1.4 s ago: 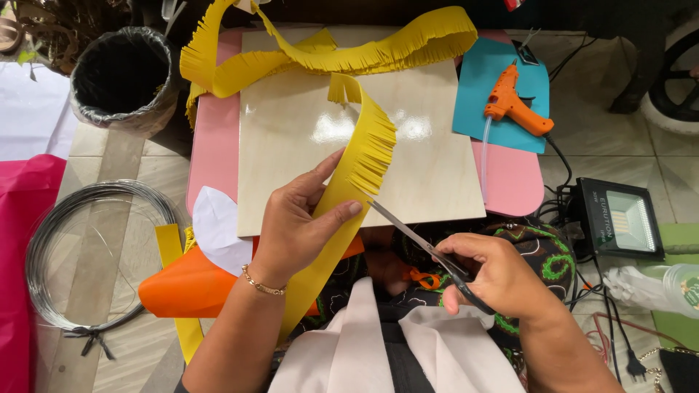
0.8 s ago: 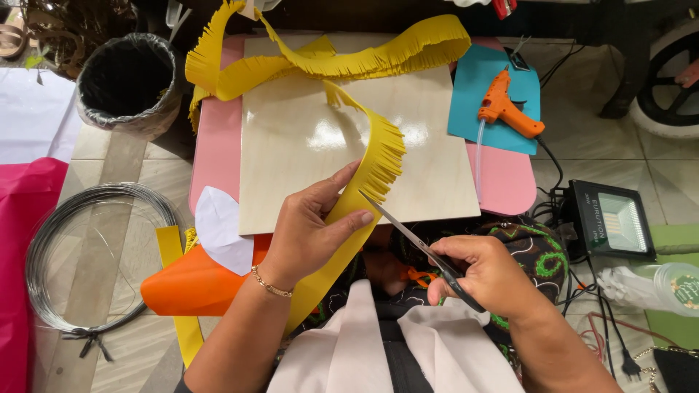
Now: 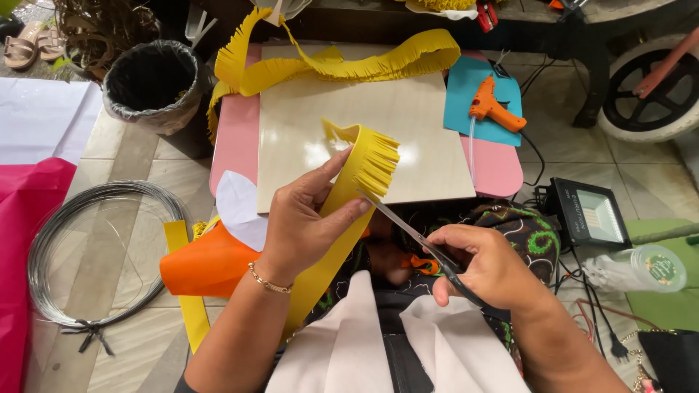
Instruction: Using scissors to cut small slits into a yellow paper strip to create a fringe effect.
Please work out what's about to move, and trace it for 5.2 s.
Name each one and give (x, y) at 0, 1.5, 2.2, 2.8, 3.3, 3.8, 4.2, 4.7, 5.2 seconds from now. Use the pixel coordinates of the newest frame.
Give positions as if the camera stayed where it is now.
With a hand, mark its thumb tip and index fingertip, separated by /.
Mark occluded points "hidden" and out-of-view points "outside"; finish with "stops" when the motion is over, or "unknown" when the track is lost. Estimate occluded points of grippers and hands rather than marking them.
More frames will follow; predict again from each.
yellow fringed paper strip: (351, 196) (342, 211) (308, 130) (314, 126) (300, 119) (294, 125) (309, 132) (287, 135) (311, 126)
black-handled scissors: (426, 243) (439, 279) (394, 195) (385, 199) (377, 196) (566, 248) (627, 232) (411, 227) (384, 190)
left hand: (366, 202)/(350, 148) (359, 229)/(352, 153) (318, 146)/(314, 92) (320, 141)/(329, 91) (306, 138)/(302, 77) (312, 122)/(307, 70) (327, 112)/(335, 78) (291, 121)/(300, 72) (316, 136)/(318, 87)
right hand: (423, 303)/(426, 257) (438, 329)/(442, 306) (411, 251)/(404, 221) (407, 247)/(391, 229) (404, 245)/(378, 228) (549, 277)/(541, 250) (543, 282)/(591, 245) (395, 296)/(412, 250) (368, 239)/(386, 203)

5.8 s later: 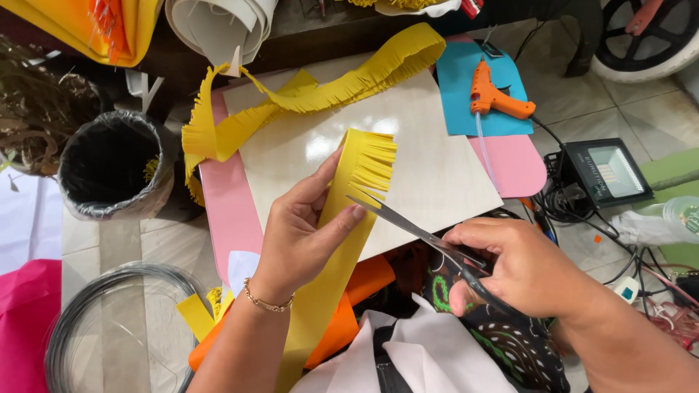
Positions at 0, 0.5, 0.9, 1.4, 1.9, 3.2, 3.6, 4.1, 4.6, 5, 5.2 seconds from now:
yellow fringed paper strip: (349, 199) (353, 214) (334, 218) (343, 232) (342, 225) (353, 227) (353, 227) (352, 228) (350, 228) (342, 226) (343, 227)
black-handled scissors: (436, 242) (444, 246) (421, 250) (420, 258) (425, 256) (428, 265) stops
left hand: (361, 211)/(341, 150) (366, 225)/(345, 166) (344, 233)/(322, 186) (355, 245)/(331, 204) (349, 237)/(325, 205) (365, 247)/(345, 212) (366, 254)/(344, 214) (366, 259)/(339, 216) (364, 257)/(340, 218) (357, 252)/(328, 216) (360, 256)/(331, 216)
right hand: (449, 308)/(442, 273) (454, 304)/(454, 269) (449, 282)/(441, 270) (441, 297)/(436, 275) (450, 299)/(436, 266) (452, 309)/(439, 271) (450, 307)/(439, 273) (448, 314)/(435, 275) (446, 308)/(440, 275) (453, 315)/(438, 277) (452, 316)/(437, 278)

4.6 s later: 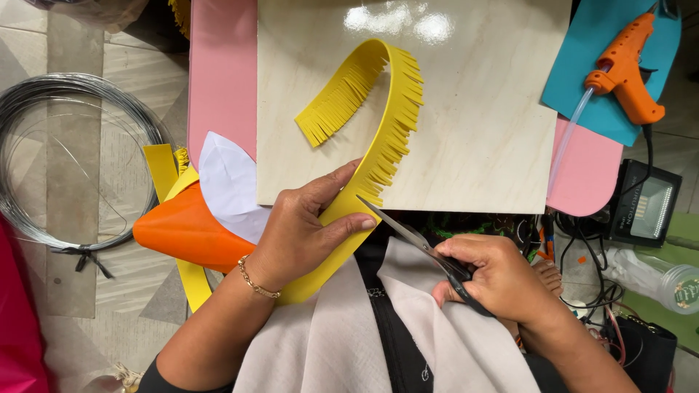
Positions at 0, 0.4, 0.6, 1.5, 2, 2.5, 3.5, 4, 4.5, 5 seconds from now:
yellow fringed paper strip: (368, 180) (360, 173) (361, 174) (362, 164) (370, 167) (390, 167) (382, 157) (371, 133) (386, 142) (386, 125)
black-handled scissors: (425, 246) (427, 247) (425, 249) (426, 246) (427, 250) (429, 244) (433, 235) (441, 229) (441, 225) (443, 216)
left hand: (370, 222)/(361, 161) (364, 211)/(347, 151) (366, 218)/(352, 154) (355, 215)/(344, 159) (363, 214)/(357, 153) (380, 214)/(373, 152) (381, 199)/(374, 133) (379, 172)/(362, 102) (392, 181)/(392, 110) (387, 169)/(380, 99)
right hand: (426, 298)/(436, 263) (430, 309)/(434, 264) (428, 309)/(432, 264) (433, 303)/(433, 262) (431, 306)/(433, 264) (429, 301)/(437, 263) (431, 285)/(441, 259) (442, 291)/(450, 252) (434, 282)/(445, 245) (444, 261)/(450, 240)

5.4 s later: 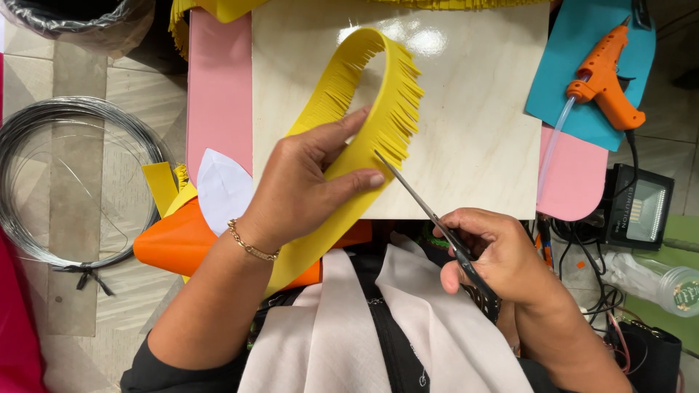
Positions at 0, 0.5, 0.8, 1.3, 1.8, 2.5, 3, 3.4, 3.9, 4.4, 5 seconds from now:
yellow fringed paper strip: (376, 134) (382, 129) (387, 130) (381, 121) (391, 123) (377, 104) (386, 109) (388, 107) (396, 108) (400, 106) (392, 102)
left hand: (381, 179)/(373, 110) (388, 173)/(383, 102) (393, 178)/(390, 105) (383, 168)/(370, 102) (393, 174)/(392, 98) (359, 148)/(357, 81) (367, 155)/(364, 90) (370, 154)/(368, 88) (375, 158)/(375, 96) (375, 162)/(377, 102) (371, 156)/(371, 93)
right hand: (431, 280)/(441, 240) (440, 283)/(449, 246) (438, 281)/(445, 241) (438, 273)/(449, 235) (438, 276)/(447, 236) (439, 275)/(447, 231) (437, 274)/(446, 232) (440, 272)/(449, 232) (439, 274)/(450, 233) (433, 265)/(450, 233) (437, 275)/(445, 229)

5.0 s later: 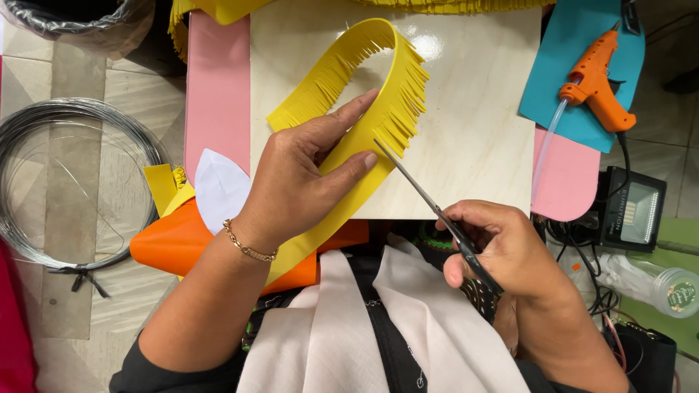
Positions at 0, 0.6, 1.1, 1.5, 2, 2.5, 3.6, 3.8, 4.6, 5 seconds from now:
yellow fringed paper strip: (391, 104) (365, 89) (395, 103) (393, 101) (404, 105) (405, 104) (410, 109) (402, 100) (405, 106) (393, 99)
left hand: (370, 157)/(371, 95) (352, 137)/(341, 75) (375, 161)/(374, 99) (375, 163)/(374, 94) (380, 170)/(384, 103) (381, 167)/(384, 105) (384, 178)/(381, 116) (381, 174)/(377, 109) (381, 177)/(378, 113) (381, 169)/(371, 101)

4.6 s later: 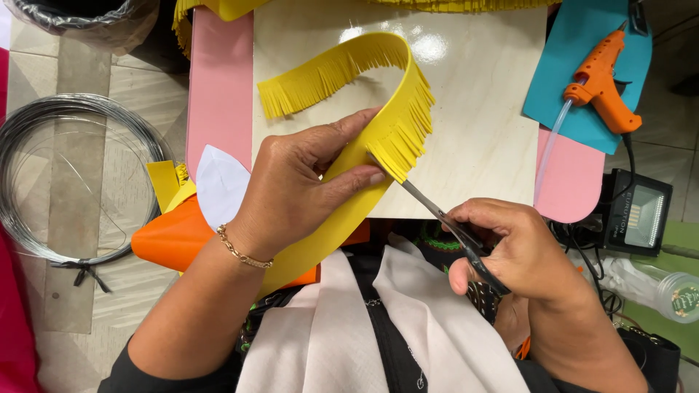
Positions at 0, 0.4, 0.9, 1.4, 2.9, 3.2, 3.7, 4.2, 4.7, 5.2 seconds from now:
yellow fringed paper strip: (406, 104) (395, 96) (393, 93) (385, 84) (393, 91) (391, 89) (376, 79) (390, 87) (362, 64) (376, 79)
left hand: (382, 175)/(380, 111) (382, 167)/(373, 99) (363, 166)/(366, 112) (354, 152)/(354, 102) (366, 165)/(364, 112) (364, 163)/(363, 112) (353, 154)/(340, 98) (367, 167)/(360, 111) (338, 143)/(329, 108) (349, 153)/(353, 111)
right hand: (438, 279)/(448, 234) (436, 272)/(452, 228) (442, 267)/(452, 230) (439, 275)/(443, 235) (441, 275)/(445, 233) (437, 272)/(452, 236) (457, 274)/(447, 241) (443, 274)/(449, 236) (443, 269)/(445, 230) (439, 270)/(441, 229)

